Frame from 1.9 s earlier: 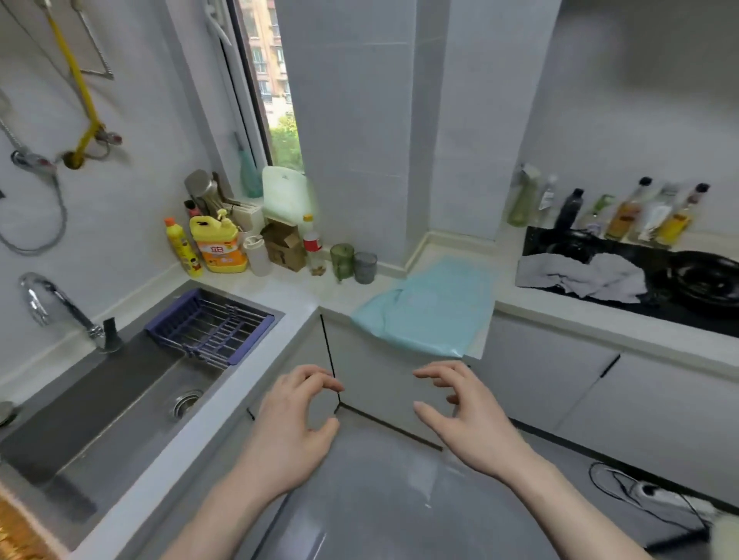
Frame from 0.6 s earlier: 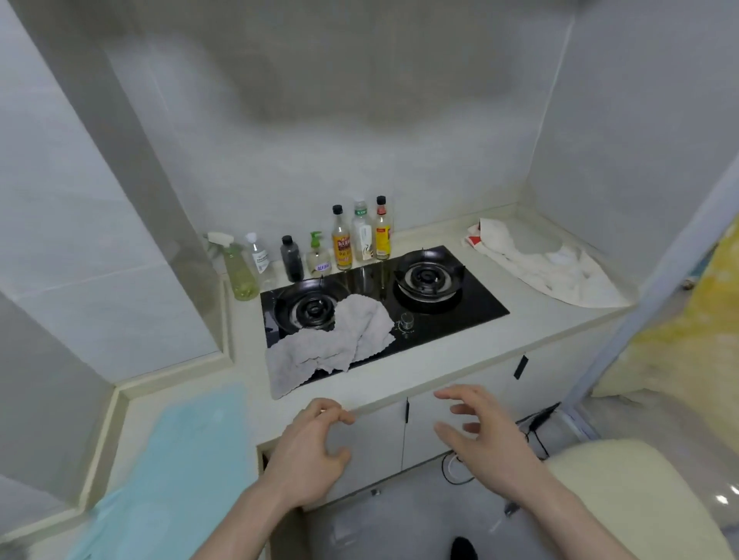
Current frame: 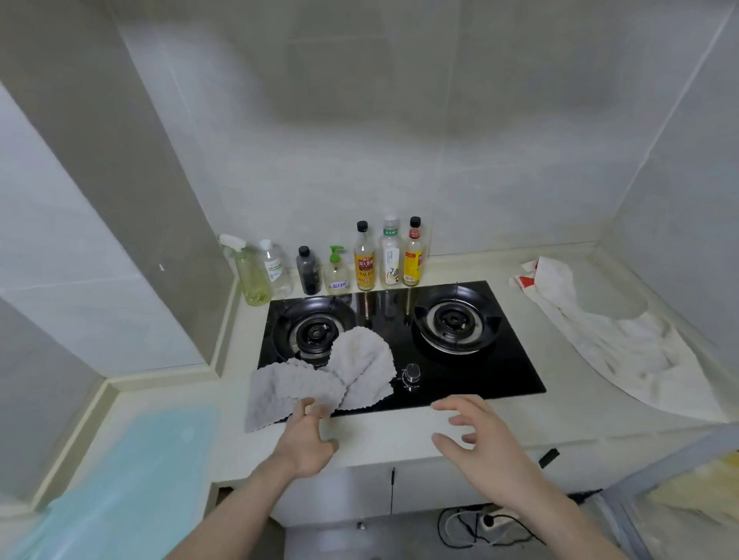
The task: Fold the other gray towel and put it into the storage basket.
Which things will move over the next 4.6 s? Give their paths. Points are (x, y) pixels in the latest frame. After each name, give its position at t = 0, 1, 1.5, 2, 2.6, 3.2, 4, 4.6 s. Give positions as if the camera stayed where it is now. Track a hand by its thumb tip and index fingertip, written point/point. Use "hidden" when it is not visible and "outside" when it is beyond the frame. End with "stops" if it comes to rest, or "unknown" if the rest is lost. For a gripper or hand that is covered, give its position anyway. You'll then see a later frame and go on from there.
gray textured towel: (286, 390) (333, 358) (339, 375) (392, 382) (371, 369) (417, 387) (471, 393) (508, 382)
left hand: (332, 442)/(329, 414) (318, 311)/(318, 299) (328, 327)/(345, 313) (381, 385)/(379, 351) (377, 327)/(379, 331) (361, 376)/(329, 376) (424, 349)/(421, 353) (446, 341)/(452, 342)
right hand: (436, 436)/(431, 410) (383, 363)/(385, 329) (382, 341)/(375, 340) (377, 329)/(378, 339) (402, 359)/(401, 351) (428, 325)/(436, 346) (541, 336)/(546, 353) (554, 335)/(552, 336)

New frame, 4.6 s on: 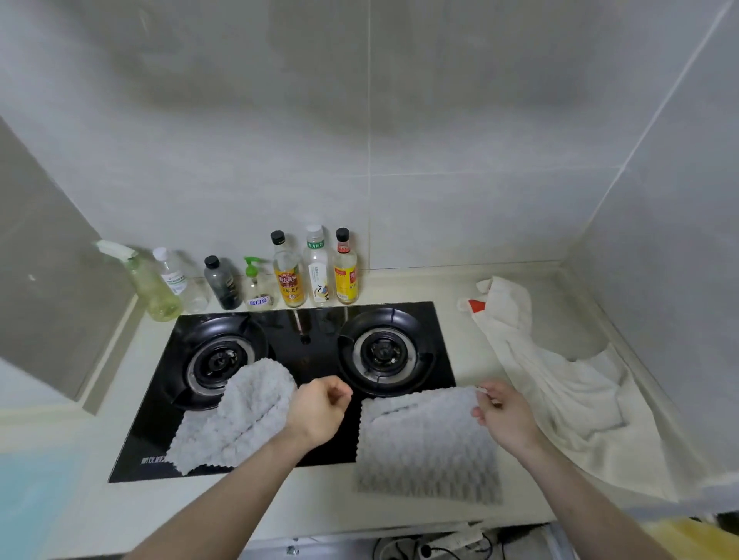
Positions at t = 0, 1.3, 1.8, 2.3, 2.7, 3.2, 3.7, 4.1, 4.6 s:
gray textured towel: (425, 445) (440, 444) (430, 448) (431, 452) (430, 454) (434, 449) (408, 453) (393, 454) (397, 452)
left hand: (347, 398)/(351, 401) (377, 450)/(396, 422) (386, 514)/(398, 479) (388, 508)/(404, 472) (378, 518)/(398, 475) (372, 497)/(392, 449) (375, 488)/(383, 452) (358, 482)/(363, 456) (370, 481)/(379, 450)
right hand: (480, 394)/(476, 396) (506, 415)/(502, 413) (505, 472)/(499, 472) (508, 478)/(495, 467) (481, 452)/(499, 438) (480, 434)/(489, 429) (428, 435)/(419, 418) (398, 459)/(385, 450) (409, 466)/(397, 453)

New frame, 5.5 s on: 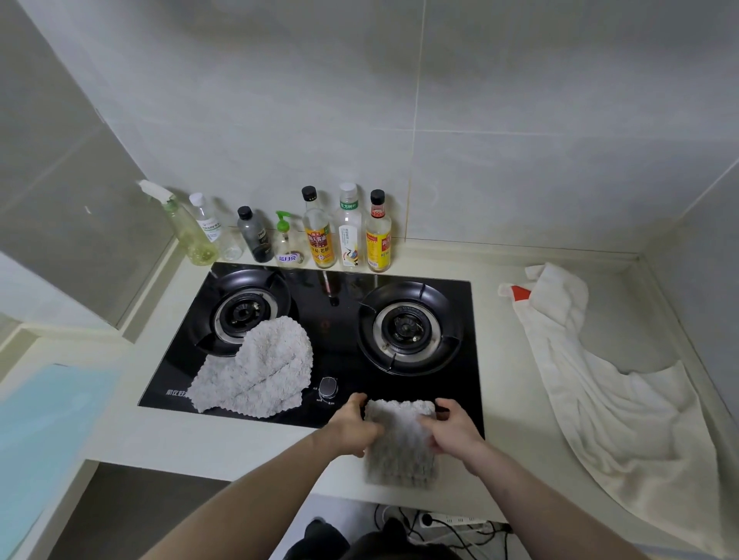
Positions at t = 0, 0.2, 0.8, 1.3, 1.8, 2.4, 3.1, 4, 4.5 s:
gray textured towel: (401, 441) (397, 452) (405, 437) (407, 437) (401, 436) (404, 437) (375, 445) outside hidden
left hand: (381, 429)/(366, 394) (381, 431)/(366, 399) (386, 425)/(392, 407) (374, 452)/(395, 431) (374, 456)/(393, 439) (373, 462)/(387, 432) (354, 452)/(354, 446) outside unknown
right hand: (419, 418)/(432, 403) (419, 436)/(416, 431) (430, 433)/(423, 414) (439, 451)/(423, 438) (420, 453)/(417, 451) (427, 454)/(443, 443) (398, 458)/(404, 440) outside outside

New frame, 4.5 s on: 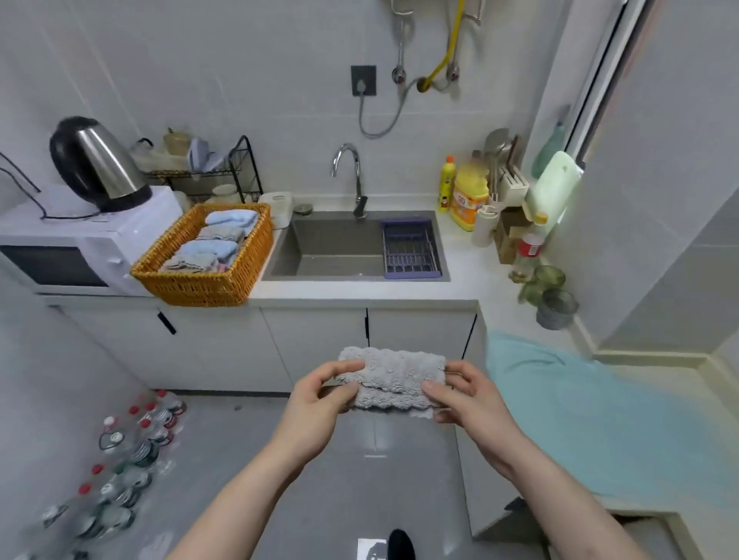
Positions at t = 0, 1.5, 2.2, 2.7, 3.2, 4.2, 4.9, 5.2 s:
gray textured towel: (391, 379) (206, 224) (230, 207) (234, 215) (234, 219) (227, 208) stops
left hand: (359, 386)/(366, 367) (176, 209)/(181, 204) (209, 195)/(213, 192) (216, 209)/(217, 201) (223, 223)/(228, 207) (207, 207)/(215, 191) (219, 187)/(233, 174) (271, 205)/(289, 193)
right hand: (422, 387)/(430, 373) (214, 208)/(223, 207) (232, 196)/(246, 193) (238, 208)/(243, 195) (232, 217)/(242, 202) (227, 208)/(229, 190) (241, 200)/(255, 183) (287, 220)/(308, 203)

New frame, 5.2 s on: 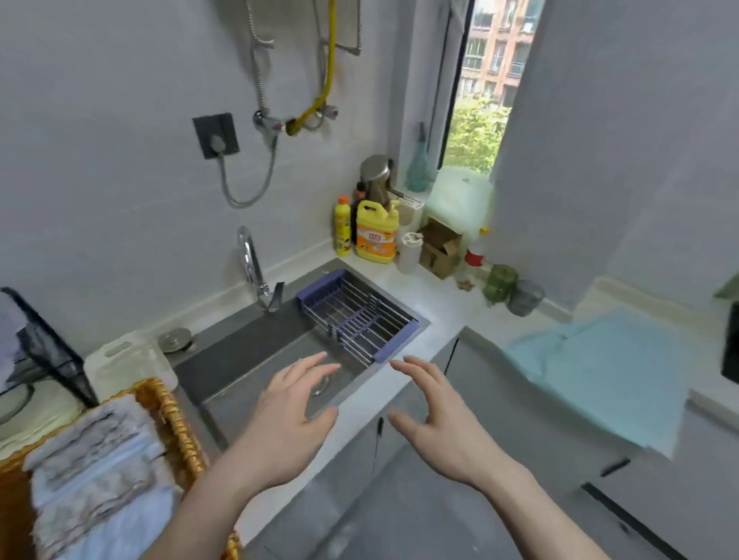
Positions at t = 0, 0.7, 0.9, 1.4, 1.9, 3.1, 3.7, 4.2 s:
left hand: (336, 400)/(342, 360) outside outside outside outside outside outside outside
right hand: (392, 406)/(393, 358) outside outside outside outside outside outside outside

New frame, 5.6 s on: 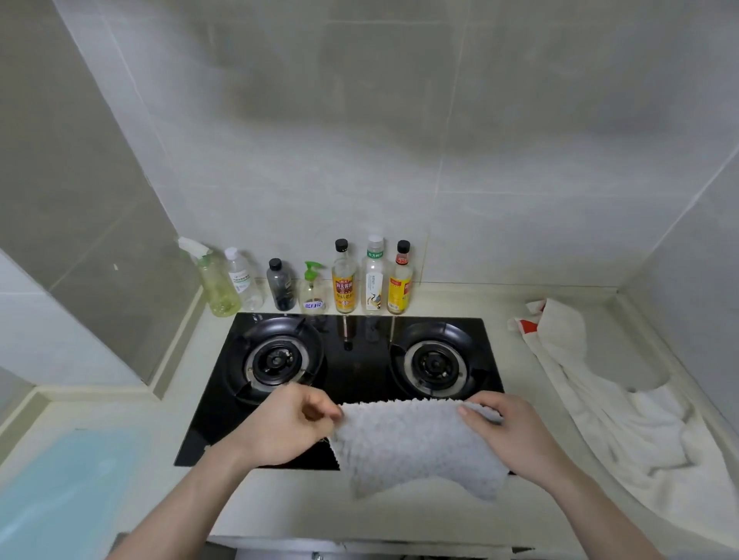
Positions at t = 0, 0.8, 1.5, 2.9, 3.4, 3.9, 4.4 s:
gray textured towel: (418, 446) (423, 421) (424, 437) (420, 434) (448, 446) (480, 458) (445, 460)
left hand: (334, 421)/(342, 423) (349, 381)/(356, 383) (341, 461)/(358, 463) (355, 458)/(349, 461) (377, 466)/(365, 474) (414, 507)/(421, 473) (394, 500)/(406, 476)
right hand: (461, 409)/(468, 427) (464, 385)/(466, 385) (468, 461)/(461, 462) (453, 449)/(464, 451) (489, 450)/(507, 452) (518, 452)/(541, 460) (453, 458)/(454, 452)

